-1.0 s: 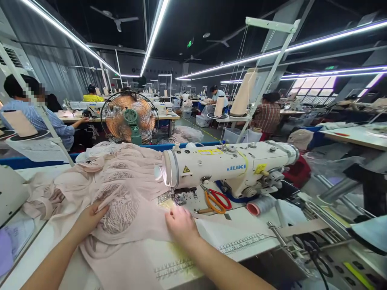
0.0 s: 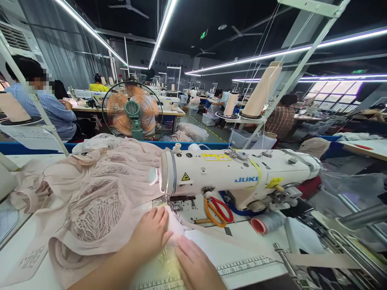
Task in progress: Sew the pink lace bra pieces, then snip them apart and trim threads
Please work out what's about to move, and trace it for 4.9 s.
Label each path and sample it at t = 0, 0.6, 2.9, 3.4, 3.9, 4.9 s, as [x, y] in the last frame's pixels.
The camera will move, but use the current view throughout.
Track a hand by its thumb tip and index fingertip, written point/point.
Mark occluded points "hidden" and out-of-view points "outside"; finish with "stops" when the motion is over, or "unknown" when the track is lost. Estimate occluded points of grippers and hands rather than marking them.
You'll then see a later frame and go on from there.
pink lace bra piece: [96, 216] [98, 212] [100, 202] [100, 195] stops
pink lace bra piece: hidden hidden hidden [102, 264] [92, 251] [85, 252]
left hand: [170, 231]/[168, 213] [169, 230]/[169, 211] [141, 209]/[153, 203] [72, 233]/[90, 222] [114, 199]/[115, 204] [159, 224]/[164, 213]

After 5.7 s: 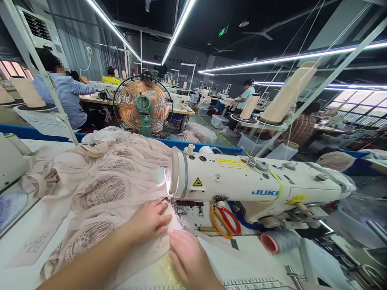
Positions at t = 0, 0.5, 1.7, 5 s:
pink lace bra piece: [88, 239] [84, 240] [96, 226] [114, 168]
left hand: [165, 228]/[171, 219] [166, 228]/[172, 219] [165, 216]/[170, 209] unknown
right hand: [175, 252]/[167, 241] [178, 249]/[168, 239] [178, 245]/[171, 232] [172, 243]/[171, 247]

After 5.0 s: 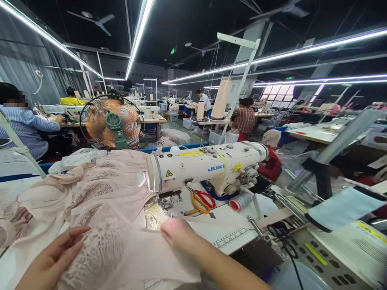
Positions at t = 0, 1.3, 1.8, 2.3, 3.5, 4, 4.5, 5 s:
pink lace bra piece: [106, 250] [91, 234] [93, 226] [94, 226] [92, 219] [84, 220] [95, 195] [95, 195]
pink lace bra piece: hidden hidden hidden hidden hidden hidden [66, 266] [65, 253]
right hand: [165, 236]/[165, 239] [176, 251]/[170, 238] [167, 244]/[163, 232] [160, 240]/[157, 226] unknown

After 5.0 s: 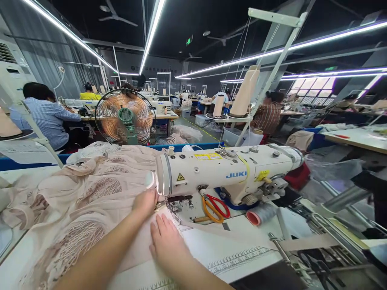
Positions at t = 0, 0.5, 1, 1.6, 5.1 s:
pink lace bra piece: [74, 244] [84, 248] [86, 270] [86, 265] [115, 174]
left hand: [158, 195]/[157, 195] [158, 226]/[166, 213] [165, 225]/[166, 213] [166, 224]/[168, 214] [83, 263]/[102, 247]
right hand: [149, 244]/[151, 223] [156, 249]/[155, 226] unknown

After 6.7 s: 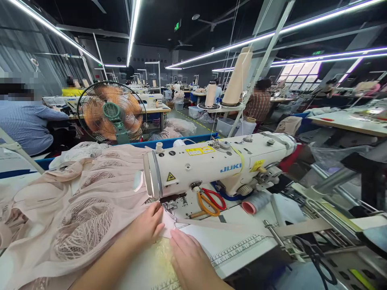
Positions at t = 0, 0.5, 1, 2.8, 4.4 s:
pink lace bra piece: [83, 229] [86, 225] [88, 223] [82, 217] [82, 217]
pink lace bra piece: hidden hidden hidden outside [74, 275]
left hand: [161, 222]/[164, 209] [149, 236]/[163, 225] [145, 224]/[161, 217] [64, 251]/[59, 263] [159, 224]/[161, 212]
right hand: [171, 257]/[167, 239] [160, 246]/[160, 230] [162, 249]/[161, 233] [186, 246]/[180, 256] [163, 253]/[159, 234]

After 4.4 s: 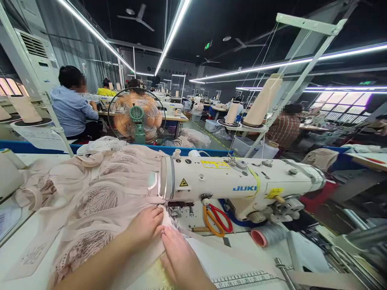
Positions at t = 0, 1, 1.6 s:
pink lace bra piece: [83, 248] [88, 243] [87, 236]
right hand: [162, 255]/[161, 235] [172, 253]/[165, 233] [168, 258]/[164, 239]

